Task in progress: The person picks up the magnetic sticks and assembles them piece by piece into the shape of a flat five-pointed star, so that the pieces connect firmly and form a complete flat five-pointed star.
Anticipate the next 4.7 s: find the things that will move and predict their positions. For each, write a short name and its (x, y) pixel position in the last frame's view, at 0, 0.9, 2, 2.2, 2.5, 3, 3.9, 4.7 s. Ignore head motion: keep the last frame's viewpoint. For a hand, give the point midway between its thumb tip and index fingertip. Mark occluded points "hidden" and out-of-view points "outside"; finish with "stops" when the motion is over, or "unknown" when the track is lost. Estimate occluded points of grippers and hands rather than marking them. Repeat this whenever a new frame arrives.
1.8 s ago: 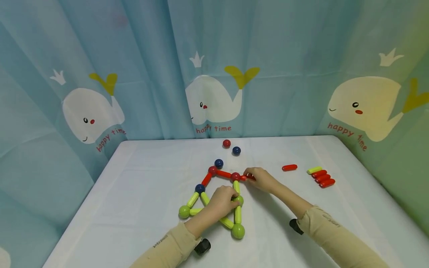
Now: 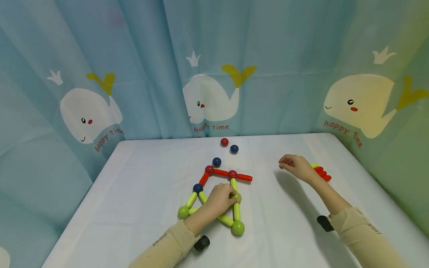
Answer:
lime green magnetic stick: (314, 165) (310, 164) (293, 160) (287, 160) (276, 163) (263, 169) (249, 191) (246, 192)
right hand: (289, 165) (316, 166) (297, 160) (291, 161) (281, 165) (271, 172) (258, 194) (257, 191)

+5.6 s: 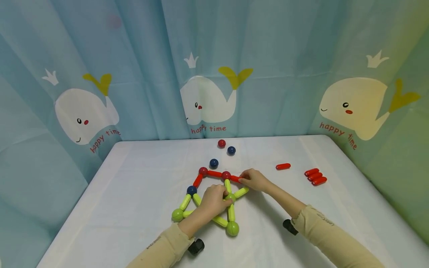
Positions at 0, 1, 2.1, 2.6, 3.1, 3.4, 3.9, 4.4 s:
right hand: (248, 181) (243, 181) (243, 181) (242, 178) (242, 162) (239, 155) (236, 150) (234, 147)

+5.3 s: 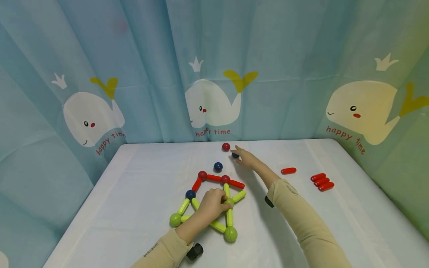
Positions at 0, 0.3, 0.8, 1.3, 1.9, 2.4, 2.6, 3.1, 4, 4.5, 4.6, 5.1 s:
partly built magnetic star frame: (204, 207) (205, 207) (204, 207) (204, 207) (204, 207) (204, 206) (204, 207) (204, 207) (211, 211) (213, 213) stops
red magnetic stick: (237, 184) (237, 184) (237, 184) (237, 184) (237, 184) (237, 184) (237, 184) (237, 184) (248, 201) (251, 213) (250, 214) (251, 222)
lime green magnetic stick: (239, 197) (239, 197) (239, 197) (239, 197) (239, 197) (239, 197) (239, 197) (239, 197) (246, 214) (245, 225) (244, 227) (243, 233)
blue magnetic ball: (235, 155) (236, 156) (240, 159) (241, 167) (245, 175) (250, 182) (249, 187) (249, 189) (259, 210) (261, 226) (259, 228) (258, 238)
left hand: (238, 206) (238, 206) (238, 206) (237, 206) (238, 206) (238, 207) (238, 206) (238, 207) (242, 220) (238, 226) (237, 227) (237, 231)
right hand: (241, 156) (243, 157) (246, 162) (246, 168) (252, 174) (256, 182) (256, 186) (255, 190) (274, 187) (288, 172) stops

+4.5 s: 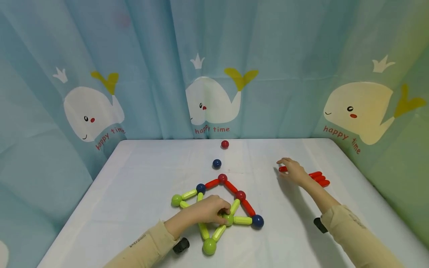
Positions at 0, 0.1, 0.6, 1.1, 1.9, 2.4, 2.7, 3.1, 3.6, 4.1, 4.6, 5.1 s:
partly built magnetic star frame: (212, 208) (212, 209) (211, 211) (210, 205) (205, 196) stops
red magnetic stick: (249, 208) (248, 210) (249, 217) (243, 217) (229, 219) stops
lime green magnetic stick: (243, 220) (242, 222) (240, 228) (231, 225) (215, 221) (218, 225) stops
blue magnetic ball: (258, 221) (257, 223) (255, 233) (245, 233) (226, 234) stops
red magnetic stick: (285, 169) (285, 169) (285, 169) (284, 169) (280, 170) (264, 177) (254, 184) (245, 197) (244, 199) stops
left hand: (236, 221) (235, 222) (235, 225) (223, 223) (219, 210) (240, 204) (242, 205) stops
right hand: (286, 169) (286, 170) (286, 172) (286, 172) (287, 172) (271, 180) (261, 187) (252, 201) (251, 204) (252, 203) (294, 183) (334, 184)

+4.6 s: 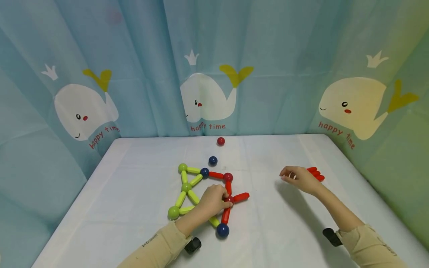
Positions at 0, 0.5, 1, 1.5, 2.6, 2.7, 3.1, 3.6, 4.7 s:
red magnetic stick: (320, 179) (317, 180) (317, 179) (317, 182) (284, 176) (279, 176) (261, 175) (246, 177) (237, 181)
right hand: (290, 179) (329, 179) (329, 181) (328, 185) (296, 180) (291, 179) (272, 178) (257, 179) (249, 182)

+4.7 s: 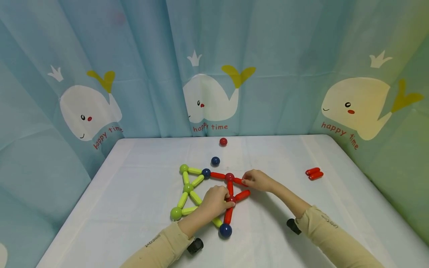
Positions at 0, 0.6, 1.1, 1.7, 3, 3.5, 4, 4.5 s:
red magnetic ball: (223, 141) (223, 141) (223, 141) (223, 141) (226, 145) (232, 148) (238, 152) (245, 162)
right hand: (251, 182) (250, 182) (240, 161) (231, 148) (234, 146) (238, 149) (245, 152) (252, 163)

